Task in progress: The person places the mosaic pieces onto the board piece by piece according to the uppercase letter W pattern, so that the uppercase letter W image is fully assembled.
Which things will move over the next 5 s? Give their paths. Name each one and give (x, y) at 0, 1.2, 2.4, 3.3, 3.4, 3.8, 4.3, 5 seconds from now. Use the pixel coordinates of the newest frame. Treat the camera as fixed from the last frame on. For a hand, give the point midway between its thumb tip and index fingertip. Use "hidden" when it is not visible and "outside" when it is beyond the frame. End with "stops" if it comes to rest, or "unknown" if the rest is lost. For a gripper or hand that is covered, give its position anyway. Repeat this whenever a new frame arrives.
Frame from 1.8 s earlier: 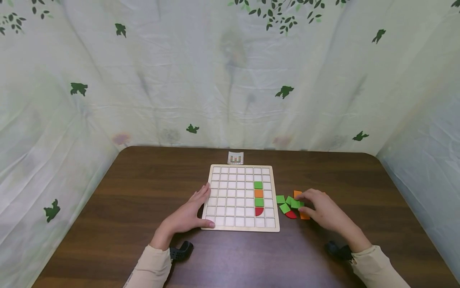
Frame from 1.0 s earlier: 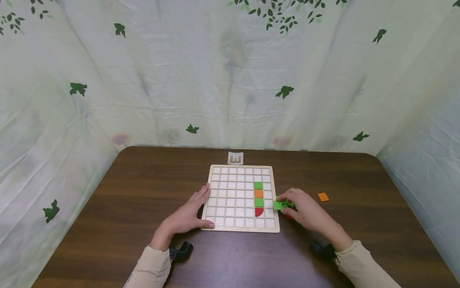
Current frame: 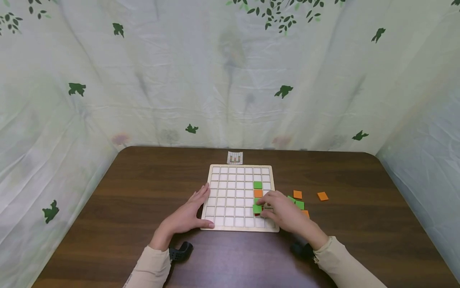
right hand: (251, 210) (242, 212) (271, 202) (306, 193) (307, 192) (312, 191) (315, 194) (318, 196)

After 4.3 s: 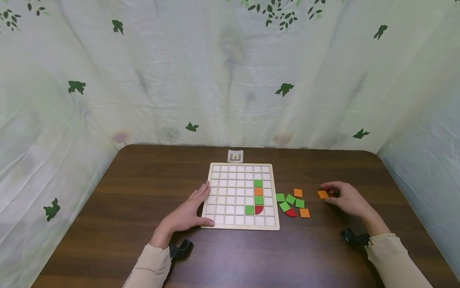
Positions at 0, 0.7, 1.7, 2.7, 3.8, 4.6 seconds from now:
orange square tile: (323, 194) (323, 194) (309, 192) (284, 197) (259, 205) (243, 210)
right hand: (316, 193) (318, 195) (304, 194) (279, 199) (254, 206) (238, 211)

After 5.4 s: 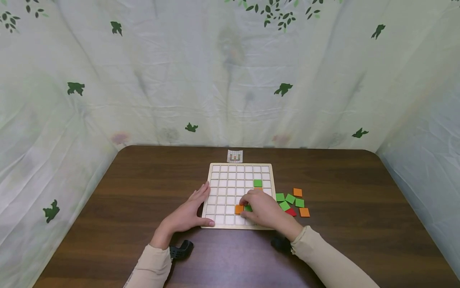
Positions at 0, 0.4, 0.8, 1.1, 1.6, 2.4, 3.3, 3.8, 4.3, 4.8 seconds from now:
right hand: (233, 211) (234, 210) (242, 206) (257, 200) (279, 198) (291, 200) (296, 200) stops

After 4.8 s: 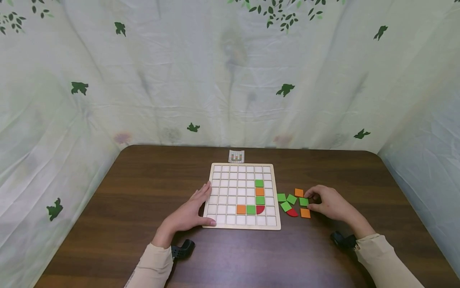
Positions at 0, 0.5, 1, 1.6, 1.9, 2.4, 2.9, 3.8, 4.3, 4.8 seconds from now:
green square tile: (304, 202) (304, 200) (298, 198) (282, 198) (274, 197) (263, 198) (254, 198) (244, 200) stops
right hand: (299, 203) (299, 201) (293, 198) (277, 200) (269, 199) (258, 199) (249, 199) (238, 201) stops

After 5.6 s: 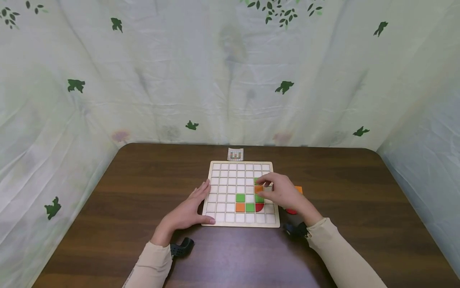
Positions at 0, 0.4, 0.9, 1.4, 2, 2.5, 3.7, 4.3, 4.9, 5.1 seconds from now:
orange square tile: (299, 190) (299, 190) (299, 190) (299, 190) (298, 189) (298, 189) (295, 187) (286, 186) (275, 186) (272, 185)
right hand: (250, 190) (264, 189) (278, 189) (284, 189) (289, 189) (291, 191) (289, 189) (282, 188) (270, 187) (267, 187)

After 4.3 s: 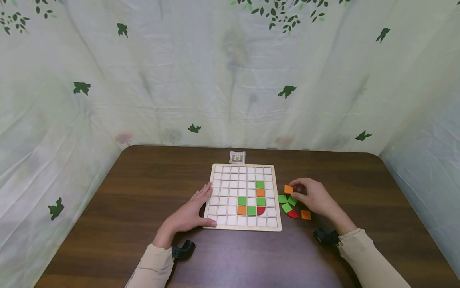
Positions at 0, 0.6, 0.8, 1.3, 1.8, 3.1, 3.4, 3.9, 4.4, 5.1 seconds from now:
orange square tile: (288, 190) (277, 189) (274, 188) (265, 188) (254, 190) (243, 192) stops
right hand: (284, 191) (272, 191) (269, 190) (260, 190) (249, 191) (239, 192) (237, 192) (237, 191) (240, 189) (264, 187)

